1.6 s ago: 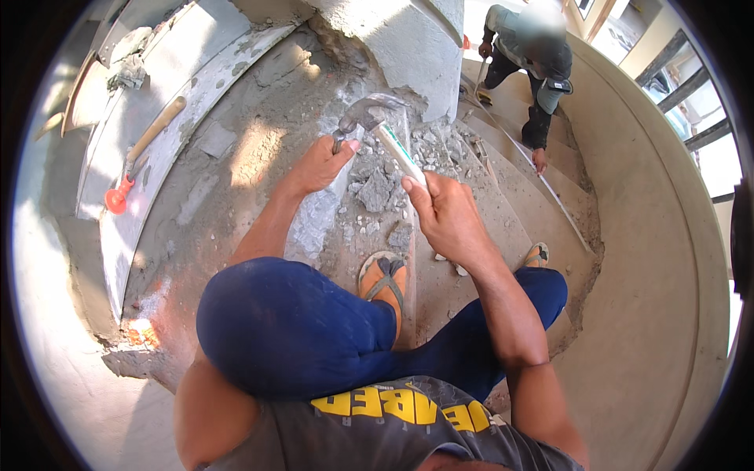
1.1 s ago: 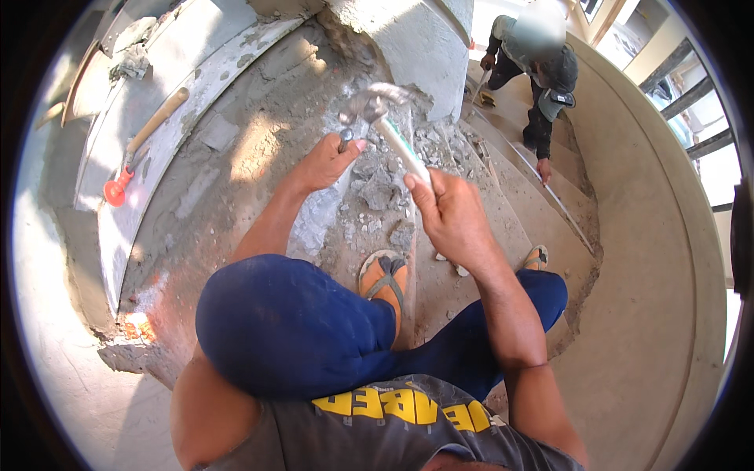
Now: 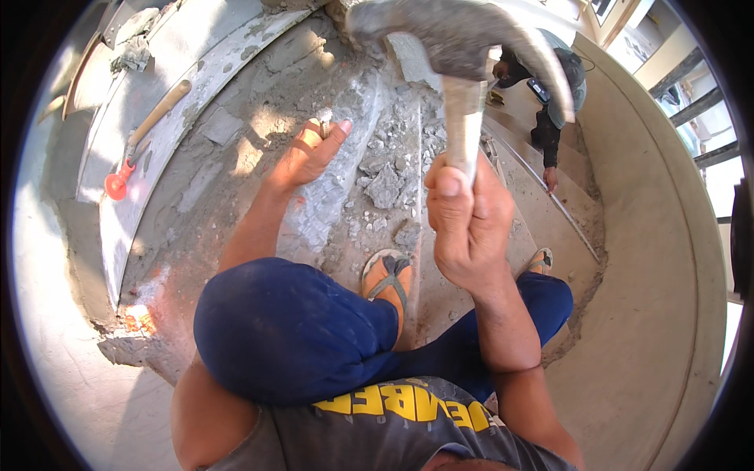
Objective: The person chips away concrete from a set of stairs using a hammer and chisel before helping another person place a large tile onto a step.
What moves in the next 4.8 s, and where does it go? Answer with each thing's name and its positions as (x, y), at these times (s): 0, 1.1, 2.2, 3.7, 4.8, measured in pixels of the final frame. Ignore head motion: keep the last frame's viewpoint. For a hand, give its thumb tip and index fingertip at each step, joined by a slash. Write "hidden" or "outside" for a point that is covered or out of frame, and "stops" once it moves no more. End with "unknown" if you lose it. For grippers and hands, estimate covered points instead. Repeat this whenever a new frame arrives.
claw hammer with white handle: (463, 124) (390, 119) (549, 49) (672, 163) (647, 191)
thin steel chisel with round head: (326, 130) (334, 123) (326, 130) (334, 127) (311, 125)
left hand: (346, 123)/(328, 151) (356, 123)/(330, 148) (348, 130)/(323, 154) (353, 125)/(334, 150) (333, 116)/(321, 143)
right hand: (434, 171)/(429, 181) (404, 149)/(422, 169) (551, 43)/(511, 103) unknown

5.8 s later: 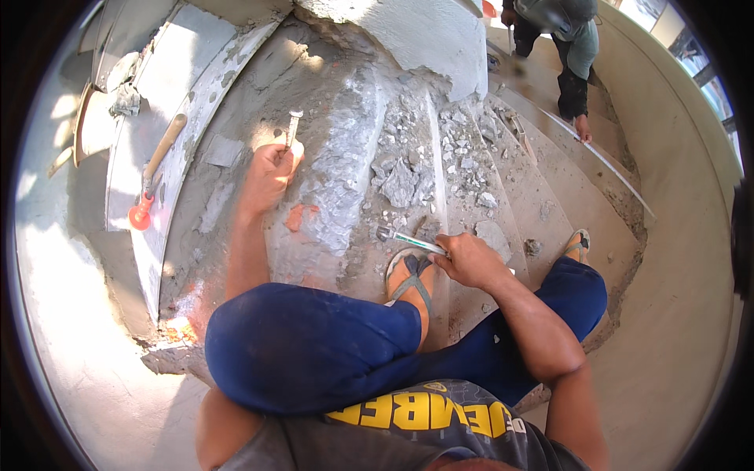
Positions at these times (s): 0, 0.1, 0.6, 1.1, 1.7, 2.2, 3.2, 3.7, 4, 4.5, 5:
claw hammer with white handle: (418, 244) (417, 249) (441, 208) (450, 73) (437, 131) (383, 260) (380, 255) (384, 253) (378, 266) stops
thin steel chisel with round head: (290, 141) (295, 140) (334, 122) (339, 118) (328, 124) (287, 165) (233, 272) stops
ball-peen hammer with wooden handle: (163, 148) (163, 148) (163, 148) (163, 148) (163, 148) (163, 148) (163, 148) (165, 144) (104, 149) (397, 209) (486, 255)
orange chisel hand guard: (140, 214) (140, 214) (140, 214) (140, 214) (140, 214) (140, 214) (140, 214) (152, 198) (120, 205) (392, 249) (332, 221)
dark flat steel chisel: (152, 190) (152, 190) (152, 190) (152, 190) (152, 190) (152, 190) hidden hidden (103, 168) (378, 179) (412, 236)
left hand: (300, 147)/(299, 163) (307, 137)/(308, 156) (355, 110)/(339, 141) (362, 112)/(348, 141) (348, 117)/(335, 146) (290, 170)/(277, 178) (146, 179)/(142, 171) (163, 152)/(163, 139) (123, 151)/(115, 145) (430, 223)/(433, 200) (390, 239)/(419, 215)
right hand: (434, 257)/(443, 249) (432, 263)/(442, 254) (444, 225)/(456, 232) (437, 108)/(442, 143) (434, 159)/(439, 179) (379, 269)/(378, 260) (420, 232)/(418, 220) (425, 233)/(425, 218) (418, 230)/(422, 220) (472, 212)/(409, 232) (495, 206)/(494, 215)

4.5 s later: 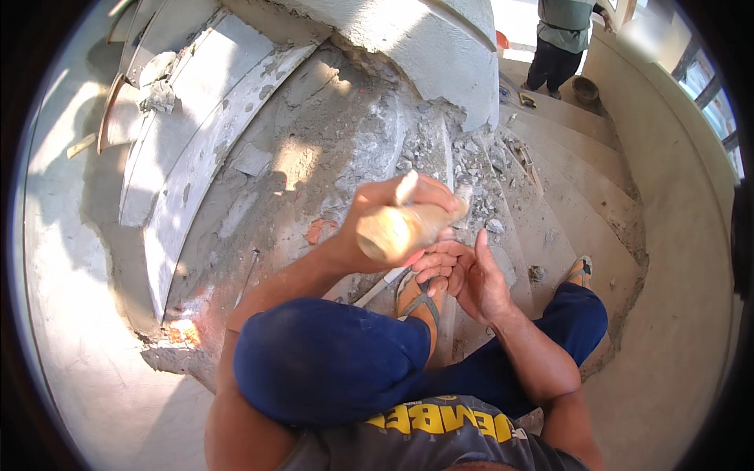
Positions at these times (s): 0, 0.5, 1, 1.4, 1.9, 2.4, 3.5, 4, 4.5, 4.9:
thin steel chisel with round head: (247, 277) (247, 277) (247, 277) (248, 269) (249, 259) (449, 247) hidden (475, 232) (461, 252) (452, 256)
ball-peen hammer with wooden handle: (418, 220) (492, 273) (547, 252) (549, 249) (553, 253) (567, 241) (519, 280) (498, 274) (494, 279) (482, 277)
orange chisel hand guard: (412, 256) (354, 233) hidden hidden hidden hidden (462, 239) (474, 232) (460, 252) (451, 255)
dark flat steel chisel: (406, 191) (425, 250) (306, 262) (247, 266) (242, 257) (438, 241) (474, 287) stops
left hand: (446, 235)/(450, 214) (405, 253)/(433, 232) (259, 299)/(250, 289) (259, 278)/(251, 268) (247, 268)/(240, 268) (438, 258)/(434, 249) (433, 193)/(447, 207) (436, 191)/(452, 204) (434, 236)/(444, 259) (457, 267)/(464, 247)
right hand: (482, 229)/(424, 247) (502, 228)/(501, 236) (570, 209)/(569, 215) (566, 207)/(566, 216) (569, 212)/(569, 220) (589, 199)/(589, 207) (512, 233)/(513, 239) (490, 231)/(487, 239) (463, 248)/(477, 253) (453, 246)/(465, 252)

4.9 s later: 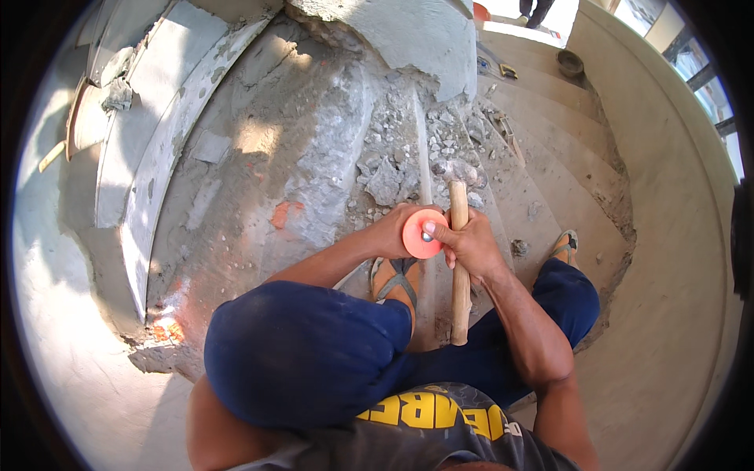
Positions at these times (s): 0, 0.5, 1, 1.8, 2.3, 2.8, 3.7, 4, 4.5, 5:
thin steel chisel with round head: (426, 234) (310, 124) (324, 125) (333, 126) (325, 125) (326, 133) (326, 124) (324, 128) (329, 137) (324, 100)
ball-peen hammer with wooden handle: (459, 257) (503, 234) (516, 196) (567, 201) (578, 168) (427, 146) (516, 95) (405, 147) (394, 188) (492, 214)
orange chisel hand guard: (425, 233) (310, 127) (326, 128) (335, 127) (328, 125) (328, 134) (328, 125) (325, 128) (327, 139) (326, 101)
left hand: (433, 246)/(440, 224) (338, 125)/(335, 137) (341, 143)/(345, 125) (356, 142)/(352, 117) (346, 141)/(344, 121) (357, 144)/(353, 122) (353, 140)/(347, 117) (349, 137)/(348, 122) (356, 142)/(355, 125) (349, 99)/(347, 96)
right hand: (426, 224)/(440, 229) (493, 194)/(488, 182) (527, 168)/(499, 181) unknown

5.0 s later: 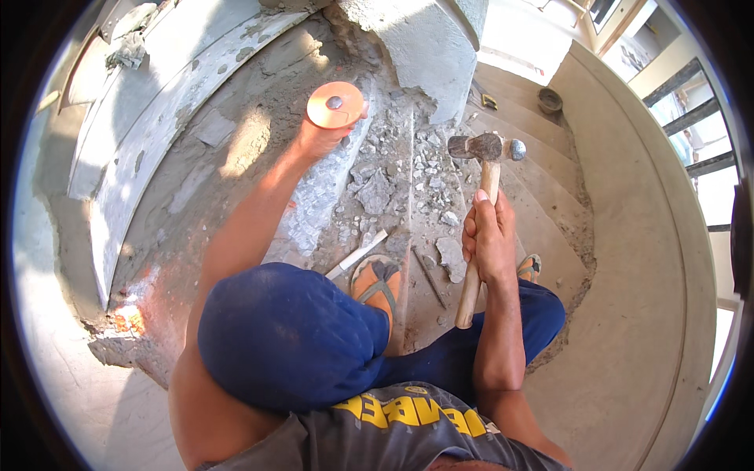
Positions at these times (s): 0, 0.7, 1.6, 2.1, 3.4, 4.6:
thin steel chisel with round head: (335, 105) (363, 109) (366, 107) (354, 108) (361, 107) (354, 114)
ball-peen hammer with wooden handle: (481, 230) (444, 163) (612, 192) (597, 178) (614, 185) (605, 202)
orange chisel hand guard: (335, 106) (362, 110) (365, 108) (352, 108) (361, 108) (353, 115)
left hand: (358, 109)/(355, 105) (383, 123)/(382, 107) (380, 124)/(380, 110) (373, 124)/(373, 107) (377, 125)/(378, 102) (377, 129)/(377, 114)
right hand: (479, 190)/(473, 201) (438, 133)/(434, 151) (714, 219)/(681, 158) (641, 156)/(577, 154) (728, 171)/(671, 158) (715, 206)/(648, 166)

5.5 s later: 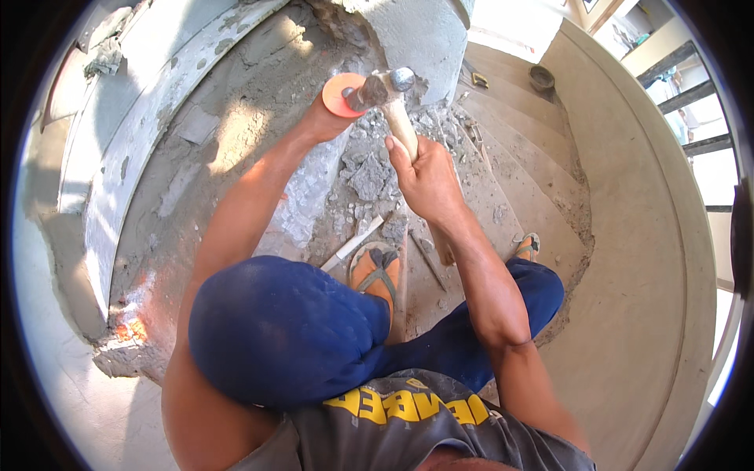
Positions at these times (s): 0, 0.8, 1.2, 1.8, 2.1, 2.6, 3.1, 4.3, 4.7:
thin steel chisel with round head: (348, 94) (356, 101) (354, 91) (360, 94) (354, 92) (347, 93) (289, 96) (325, 94) (329, 89)
ball-peen hammer with wooden handle: (413, 159) (520, 136) (421, 164) (422, 158) (617, 170) (459, 166) (479, 226) (533, 159) (408, 153)
orange chisel hand guard: (343, 95) (355, 101) (352, 93) (356, 98) (352, 94) (347, 93) (293, 99) (324, 95) (327, 91)
left hand: (380, 107)/(383, 90) (373, 115)/(371, 88) (378, 103)/(377, 83) (376, 104)/(378, 89) (369, 108)/(368, 92) (365, 104)/(364, 94) (329, 93)/(323, 103) (353, 109)/(348, 84) (362, 102)/(357, 84)
right hand: (404, 127)/(413, 150) (544, 104)/(507, 150) (415, 134)/(425, 163) (412, 117)/(414, 143) (684, 115)/(611, 129) (442, 135)/(445, 169) (473, 193)/(468, 217) (540, 153)/(495, 195) (392, 134)/(407, 159)

